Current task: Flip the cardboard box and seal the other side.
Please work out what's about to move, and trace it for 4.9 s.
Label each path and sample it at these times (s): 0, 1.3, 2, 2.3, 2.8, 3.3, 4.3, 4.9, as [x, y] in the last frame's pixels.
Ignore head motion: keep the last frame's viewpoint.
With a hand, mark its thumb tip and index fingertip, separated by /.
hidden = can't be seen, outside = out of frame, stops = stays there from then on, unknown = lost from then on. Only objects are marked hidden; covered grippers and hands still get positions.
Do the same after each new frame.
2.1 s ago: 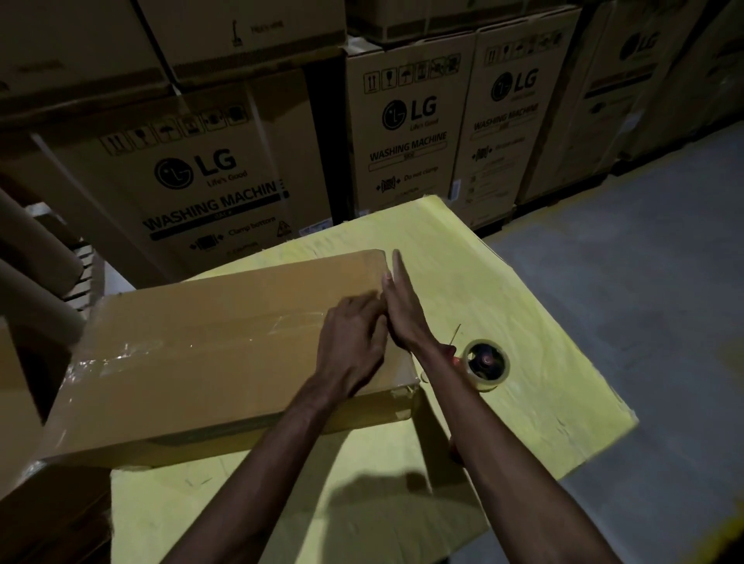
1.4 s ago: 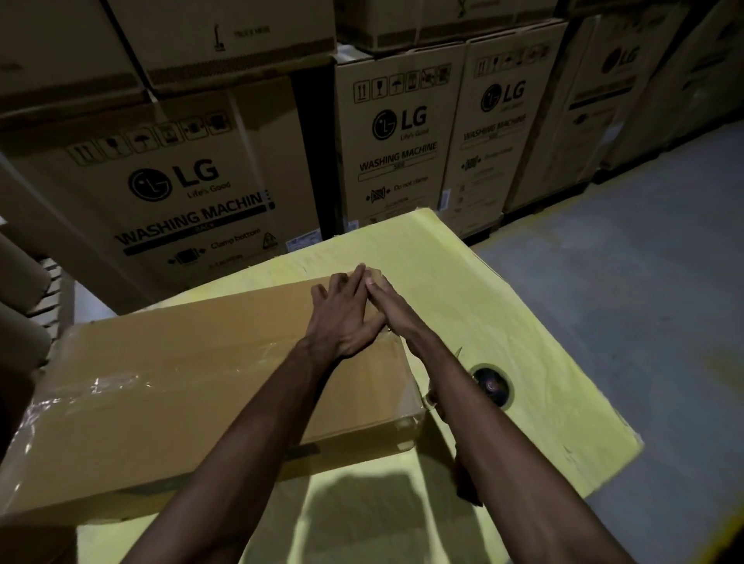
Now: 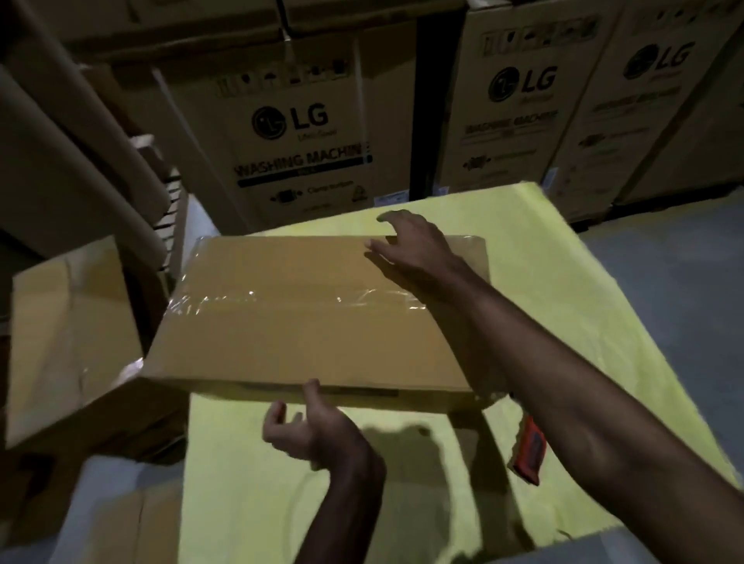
taped brown cardboard box: [325, 314] [394, 287] [387, 295] [387, 291] [387, 293] [388, 295] [361, 280] [549, 216]
red tape dispenser with tape roll: [530, 430] [530, 430] [530, 430] [530, 430] [554, 403] [545, 402] [527, 407] [527, 407]
left hand: [312, 382]/[284, 399] [354, 288]/[330, 267] [342, 284]/[317, 262] [344, 281]/[314, 261] [345, 282]/[315, 262] [344, 282]/[313, 261] [315, 274]/[294, 254] [482, 245]/[411, 161]
right hand: [369, 241]/[381, 218] [442, 289]/[463, 255] [480, 280]/[473, 273] [506, 395]/[502, 387] [501, 413]/[500, 392] [496, 442]/[496, 435] [422, 286]/[444, 231] [596, 256]/[658, 188]

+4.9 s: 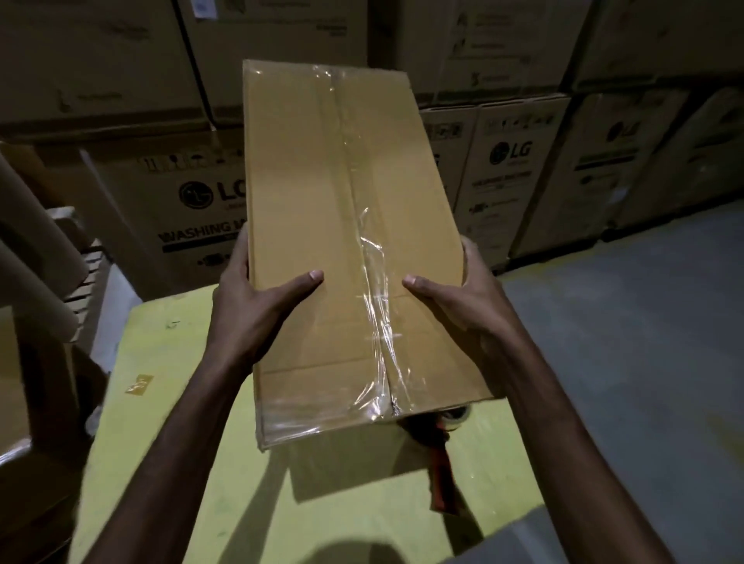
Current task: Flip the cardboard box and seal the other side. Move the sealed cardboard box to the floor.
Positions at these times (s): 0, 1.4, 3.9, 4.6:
taped brown cardboard box: [360, 250] [679, 283] [563, 335] [563, 335]
left hand: [322, 272]/[273, 218] [668, 292]/[615, 276] [567, 322]/[556, 315] [620, 173]/[597, 166]
right hand: [409, 278]/[451, 234] [708, 291]/[720, 282] [565, 316]/[564, 311] [610, 178]/[599, 169]

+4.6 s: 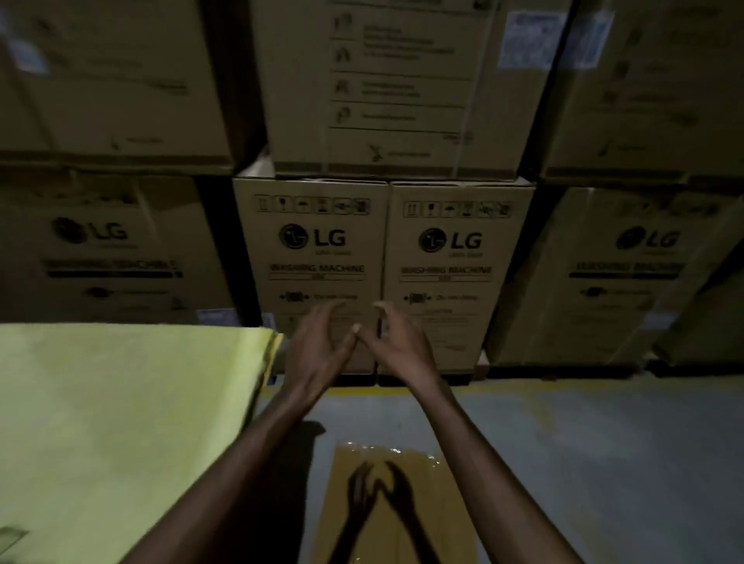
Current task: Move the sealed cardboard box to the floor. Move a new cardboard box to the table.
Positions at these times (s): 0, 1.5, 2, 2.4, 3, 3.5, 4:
left hand: [361, 323]/[345, 302] outside outside outside outside unknown
right hand: [354, 326]/[371, 305] outside outside outside outside outside outside

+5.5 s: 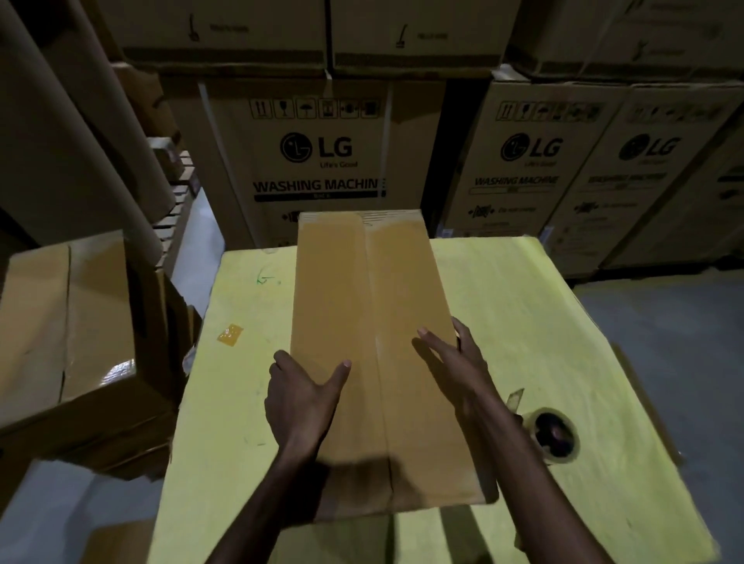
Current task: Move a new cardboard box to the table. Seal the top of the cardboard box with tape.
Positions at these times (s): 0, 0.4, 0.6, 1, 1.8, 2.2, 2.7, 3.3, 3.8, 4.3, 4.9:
brown cardboard box: [378, 355] [392, 395] [394, 398] [395, 392] stops
red tape dispenser with tape roll: [541, 442] [541, 442] [541, 442] [526, 442] [567, 410] [559, 320] [526, 307] [445, 299] [429, 242] [412, 221] [408, 231]
left hand: [346, 357]/[296, 364] [374, 414]/[325, 422] [381, 418]/[321, 409] [415, 389]/[385, 353] [465, 394]/[460, 388] [504, 315]/[510, 359] [454, 362]/[460, 344] [376, 303]/[397, 294] [390, 234]/[383, 229] [388, 219]/[394, 213] [378, 227]/[387, 222]
right hand: [422, 328]/[450, 316] [461, 379]/[487, 358] [474, 379]/[486, 368] [542, 434]/[551, 443] [570, 447]/[566, 454] [556, 383]/[574, 384] [526, 372]/[555, 364] [445, 356]/[480, 340] [425, 277]/[445, 263] [406, 248]/[427, 232] [400, 258]/[422, 238]

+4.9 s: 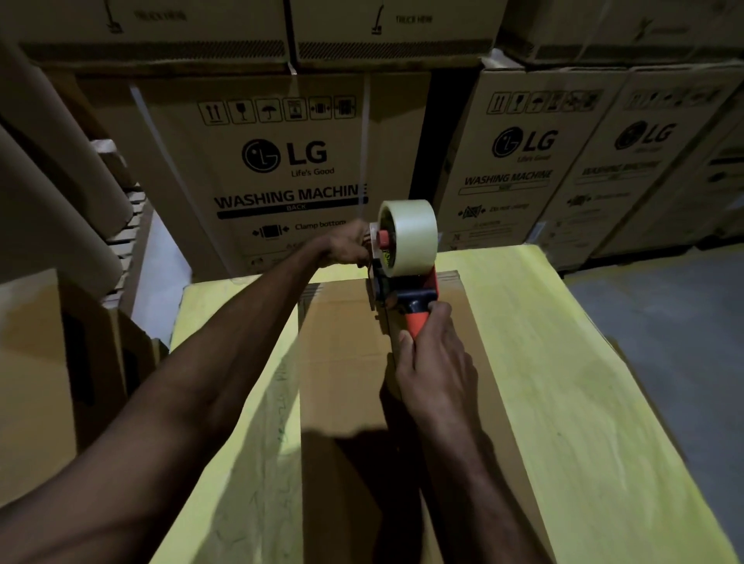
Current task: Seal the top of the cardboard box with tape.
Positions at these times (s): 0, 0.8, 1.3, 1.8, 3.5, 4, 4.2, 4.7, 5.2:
brown cardboard box: [401, 424] [401, 424] [402, 424] [405, 431] [419, 461] [408, 454] [408, 462] [411, 449] [411, 452]
red tape dispenser with tape roll: [405, 270] [397, 272] [401, 283] [419, 379] [431, 490] [433, 523] outside outside outside
left hand: [367, 263]/[377, 257] [360, 276]/[363, 287] [368, 269]/[361, 284] [369, 274]/[384, 289] [401, 362]/[408, 304] [379, 443]/[393, 418] [396, 460]/[414, 428] [421, 532]/[440, 478] outside/[443, 552]
right hand: [403, 327]/[430, 297] [394, 330]/[419, 298] [397, 342]/[420, 314] [421, 455]/[442, 417] outside/[461, 540] outside/[470, 554] outside outside outside

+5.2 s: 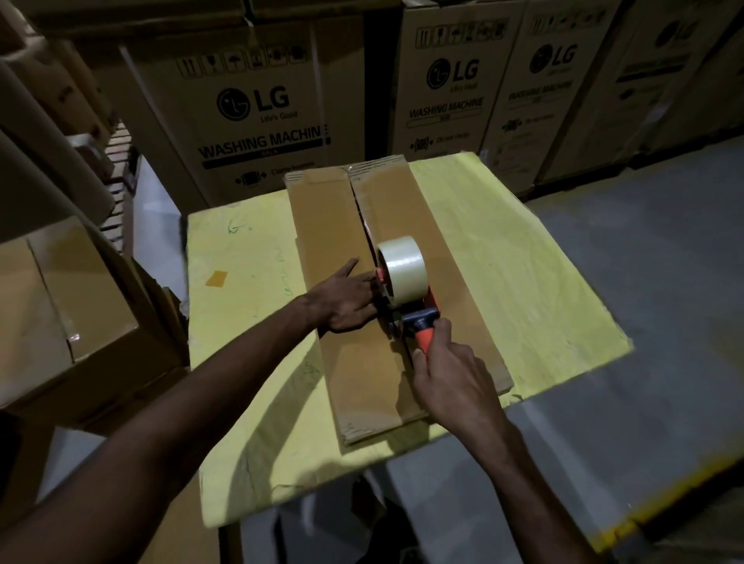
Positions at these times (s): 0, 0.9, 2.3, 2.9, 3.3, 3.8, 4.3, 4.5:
red tape dispenser with tape roll: [407, 297] [428, 365] [452, 407] [468, 440] [471, 453] [466, 478] [459, 477] [455, 469]
left hand: [379, 301]/[398, 290] [389, 430]/[415, 349] [419, 427]/[442, 390] [423, 420]/[443, 380] [421, 424]/[449, 393] [421, 416]/[449, 387] [420, 419]/[449, 389] [422, 435]/[446, 388]
right hand: [418, 346]/[432, 326] [441, 422]/[453, 399] [469, 477]/[487, 440] [479, 530]/[495, 496] [466, 514]/[484, 491] [465, 543]/[487, 517] [457, 536]/[478, 514] [449, 525]/[467, 513]

